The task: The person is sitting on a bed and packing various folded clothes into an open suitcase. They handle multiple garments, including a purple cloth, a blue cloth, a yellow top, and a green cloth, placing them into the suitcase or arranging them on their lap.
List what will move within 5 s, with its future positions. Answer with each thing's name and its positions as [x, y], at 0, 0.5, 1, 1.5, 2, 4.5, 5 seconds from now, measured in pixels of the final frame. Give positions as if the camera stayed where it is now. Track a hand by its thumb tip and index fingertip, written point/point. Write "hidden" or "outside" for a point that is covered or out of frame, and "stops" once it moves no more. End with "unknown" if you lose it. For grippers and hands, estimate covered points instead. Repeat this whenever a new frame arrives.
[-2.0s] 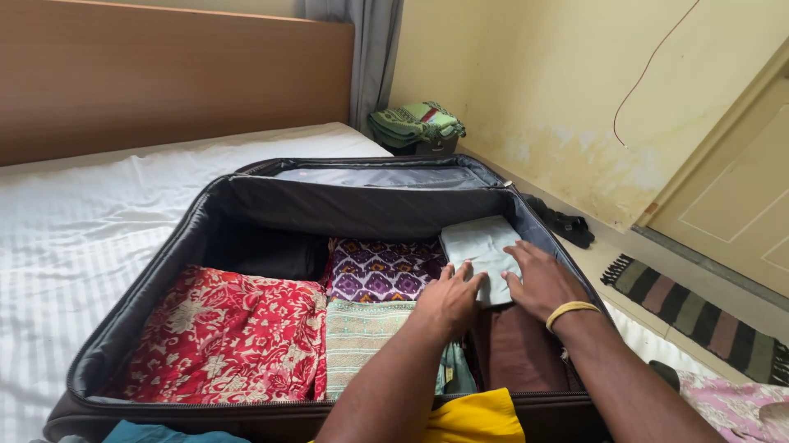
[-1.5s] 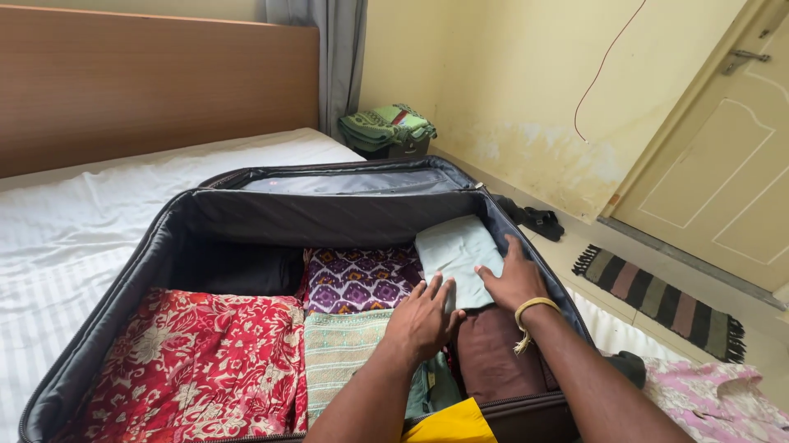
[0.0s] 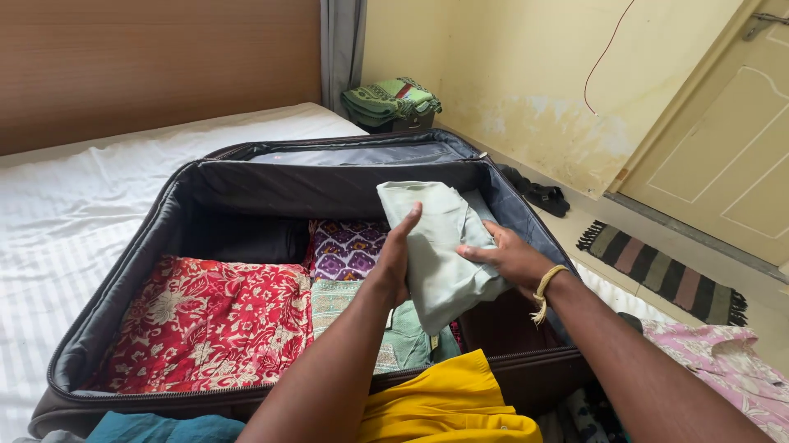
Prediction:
pale mint-green folded garment: [439, 251] [474, 274] [476, 293] [571, 360] outside hidden hidden
left hand: [411, 208]/[439, 226] [436, 217]/[447, 215] [389, 221]/[440, 243] [502, 318]/[491, 282] outside/[594, 400] unknown
right hand: [459, 251]/[459, 231] [503, 283]/[514, 231] [515, 287]/[511, 260] [613, 357]/[652, 297] outside unknown

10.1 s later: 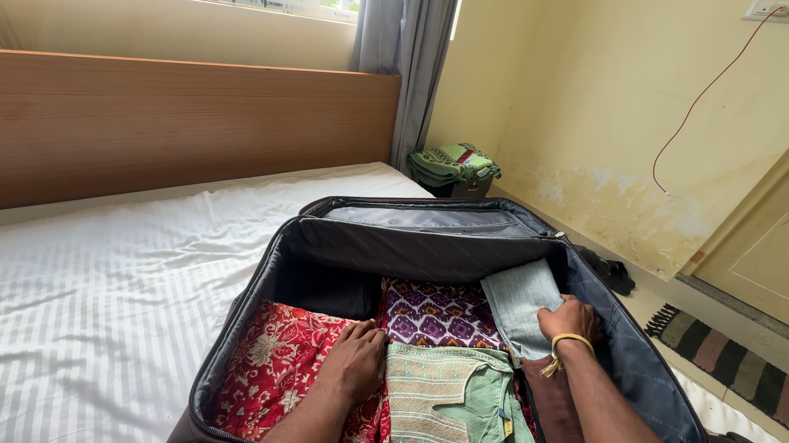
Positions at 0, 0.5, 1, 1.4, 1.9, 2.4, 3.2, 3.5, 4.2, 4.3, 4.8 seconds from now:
light blue-grey folded cloth: [523, 306] [511, 294] [402, 325] [422, 326] [412, 304] [408, 321] [411, 337] [405, 339] [413, 335] [412, 338] [420, 331]
left hand: [383, 351]/[379, 332] [383, 352]/[379, 329] [360, 331]/[343, 274] [369, 323]/[366, 305] [368, 306]/[346, 274] [368, 324]/[347, 280] [409, 358]/[400, 320] [412, 360]/[385, 312] [385, 393]/[416, 333] [379, 388]/[405, 333] [363, 350]/[370, 321]
right hand: [540, 310]/[562, 296] [530, 285]/[541, 273] [423, 340]/[412, 309] [475, 361]/[437, 315] [468, 330]/[440, 292] [480, 344]/[433, 312] [415, 354]/[414, 320] [420, 351]/[421, 317] [409, 376]/[414, 319] [413, 378]/[411, 322] [458, 373]/[453, 305]

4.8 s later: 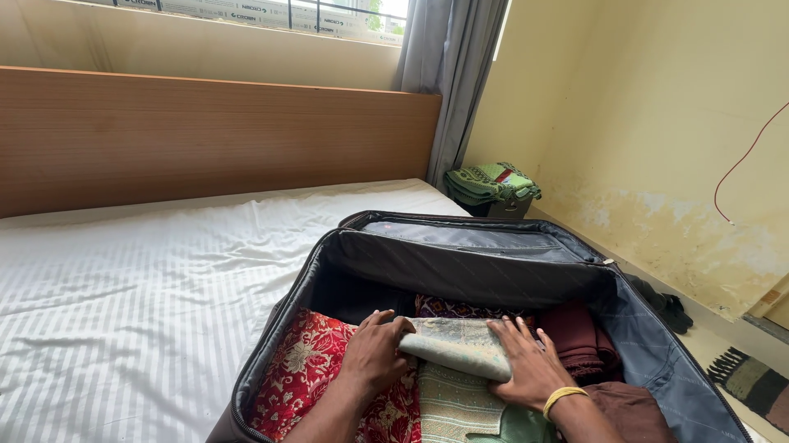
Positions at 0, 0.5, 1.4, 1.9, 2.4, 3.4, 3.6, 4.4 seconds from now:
light blue-grey folded cloth: [456, 345] [461, 316] [450, 351] [448, 356] [458, 350] [596, 401] outside outside
left hand: [399, 358]/[407, 330] [403, 299]/[400, 292] [457, 379]/[444, 336] [437, 355]/[416, 329] [424, 343]/[391, 322] [528, 382]/[517, 326] [635, 433]/[632, 365] outside
right hand: [495, 391]/[492, 321] [506, 318]/[502, 303] [452, 360]/[453, 322] [463, 364]/[466, 332] [490, 342]/[504, 354] outside/[717, 430] outside outside

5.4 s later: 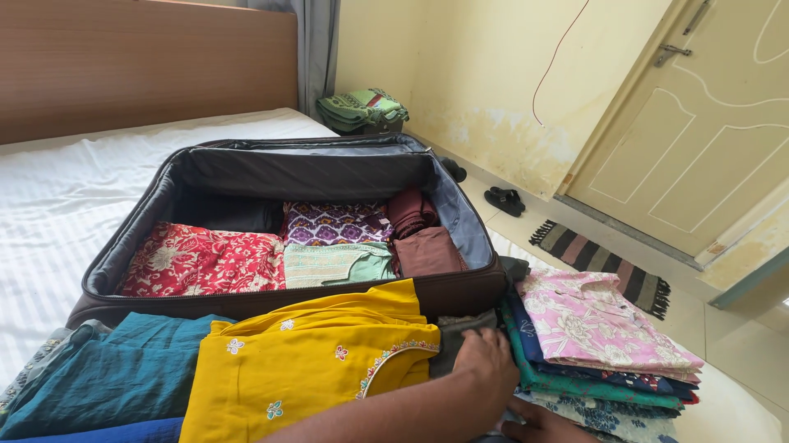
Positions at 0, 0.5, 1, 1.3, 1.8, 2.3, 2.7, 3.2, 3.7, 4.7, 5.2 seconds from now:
light blue-grey folded cloth: [460, 345] [471, 372] [479, 375] [473, 372] [464, 365] [464, 365] hidden hidden hidden hidden hidden
brown folded cloth: [428, 252] [428, 252] [428, 252] [428, 252] [428, 252] [428, 252] [425, 237] [415, 229] [394, 207] [373, 191] [379, 189]
left hand: [485, 404]/[495, 359] [472, 388]/[481, 359] [465, 360]/[476, 349] [457, 345]/[475, 339] [479, 243]/[468, 229] [407, 217]/[409, 212] [412, 223]/[390, 224] [411, 235]/[397, 246] [401, 219]/[405, 223] [348, 215]/[348, 192] [334, 191]/[367, 195]

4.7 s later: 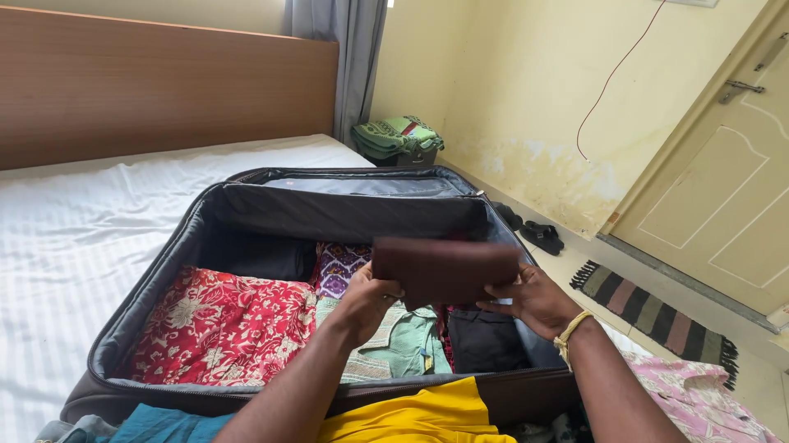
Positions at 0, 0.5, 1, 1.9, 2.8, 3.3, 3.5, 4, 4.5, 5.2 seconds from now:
brown folded cloth: [445, 271] [455, 272] [504, 301] outside outside outside outside outside outside outside
left hand: [404, 289]/[403, 257] [390, 262]/[428, 266] [468, 278]/[470, 271] outside/[690, 402] outside outside outside outside [605, 412]/[623, 406] [473, 263]/[484, 254]
right hand: [492, 288]/[485, 268] [510, 270]/[501, 249] [561, 270]/[529, 262] outside outside outside outside outside outside/[638, 411] [506, 267]/[488, 254]

